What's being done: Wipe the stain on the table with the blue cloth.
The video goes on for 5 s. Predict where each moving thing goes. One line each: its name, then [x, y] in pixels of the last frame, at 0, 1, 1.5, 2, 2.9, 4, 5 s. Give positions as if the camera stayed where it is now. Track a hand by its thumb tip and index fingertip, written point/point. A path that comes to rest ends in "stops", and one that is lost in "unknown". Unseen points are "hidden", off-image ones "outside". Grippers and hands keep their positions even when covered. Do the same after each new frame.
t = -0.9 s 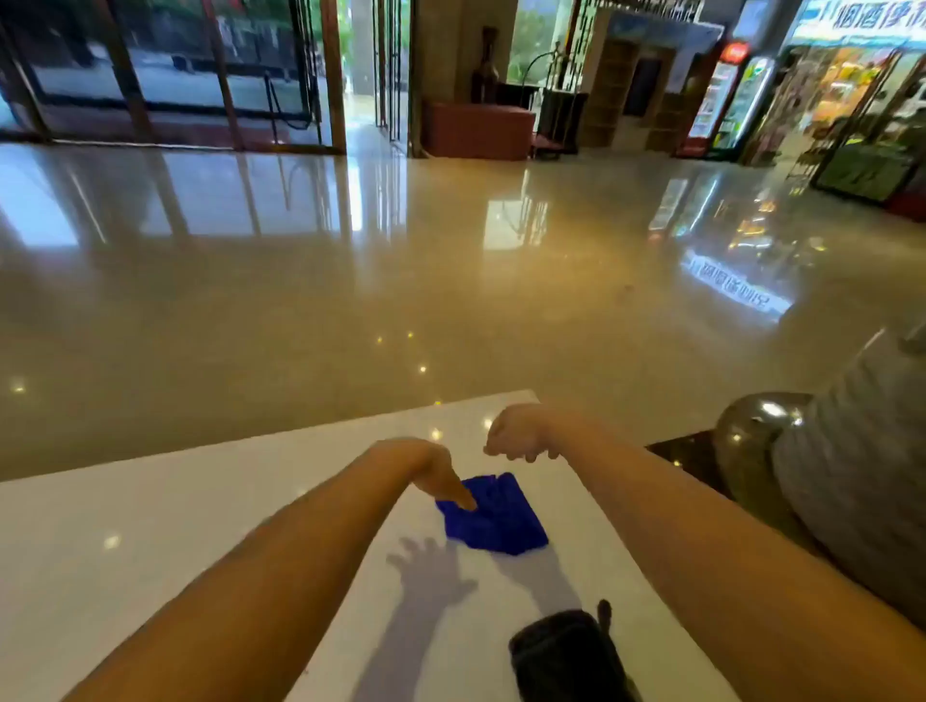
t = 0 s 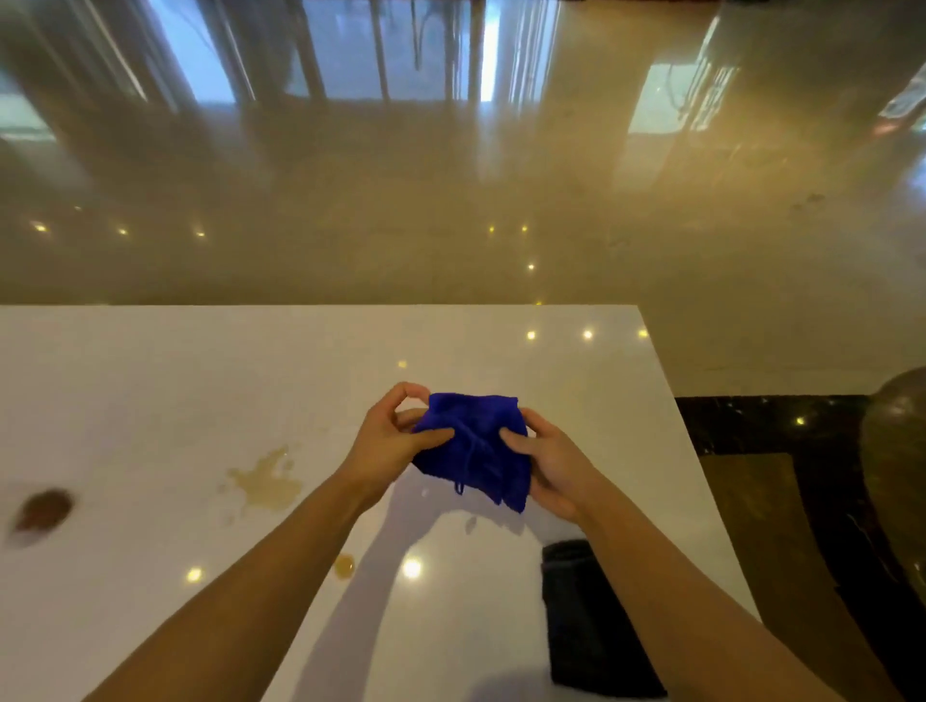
blue cloth: [475, 446] [408, 466] [378, 594] outside [287, 451] [288, 406] [331, 671]
left hand: [451, 425]/[441, 403] [255, 639]/[207, 606] [241, 639]/[206, 605] [211, 642]/[206, 610] [181, 593]/[133, 585] [174, 603]/[135, 586] [160, 609]/[128, 585]
right hand: [496, 431]/[489, 413] [361, 496]/[375, 452] [335, 654]/[321, 598] outside [231, 473]/[234, 441] [218, 430]/[229, 400] outside/[243, 681]

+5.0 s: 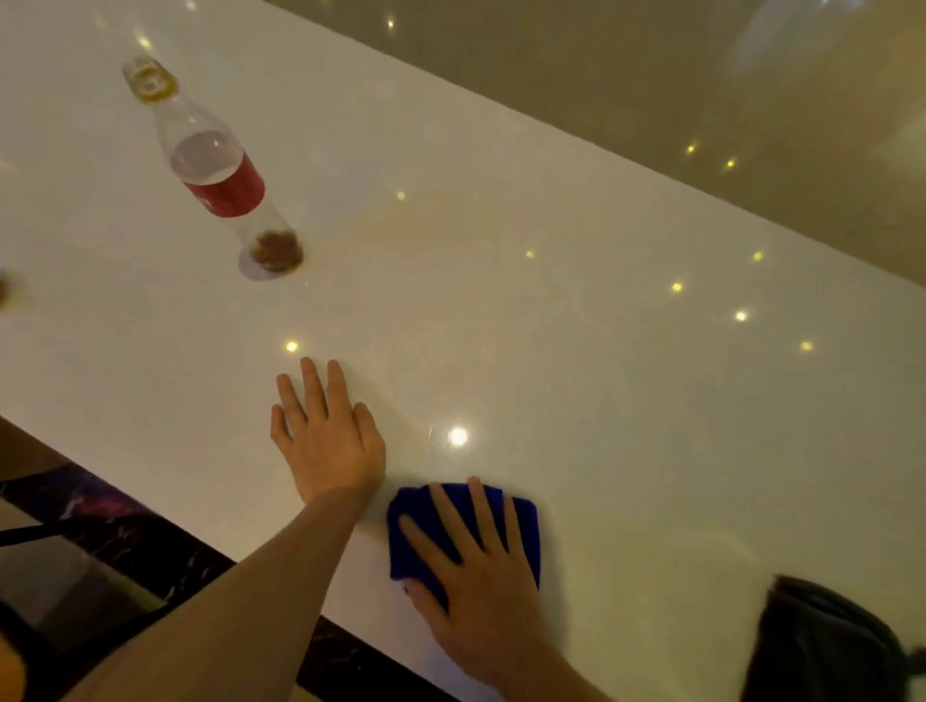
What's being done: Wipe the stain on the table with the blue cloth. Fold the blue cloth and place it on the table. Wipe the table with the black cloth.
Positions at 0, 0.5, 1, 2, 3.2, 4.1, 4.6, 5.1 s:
blue cloth: [464, 538] [463, 544] [716, 437] [822, 426] stops
black cloth: [825, 648] [825, 648] [825, 648] [608, 626] [543, 232] [579, 326] [693, 543] [345, 559]
left hand: [353, 407]/[327, 367] [460, 537]/[394, 530] [786, 426]/[789, 412] [579, 538]/[570, 496] [407, 417]/[401, 381] [330, 407]/[295, 352] [338, 424]/[291, 366] [300, 427]/[271, 399]
right hand: [408, 578]/[407, 515] [493, 568]/[526, 521] [854, 484]/[843, 462] [626, 601]/[676, 547] [484, 227]/[520, 203] [510, 316]/[578, 295] [623, 491]/[690, 478] [272, 583]/[340, 504]

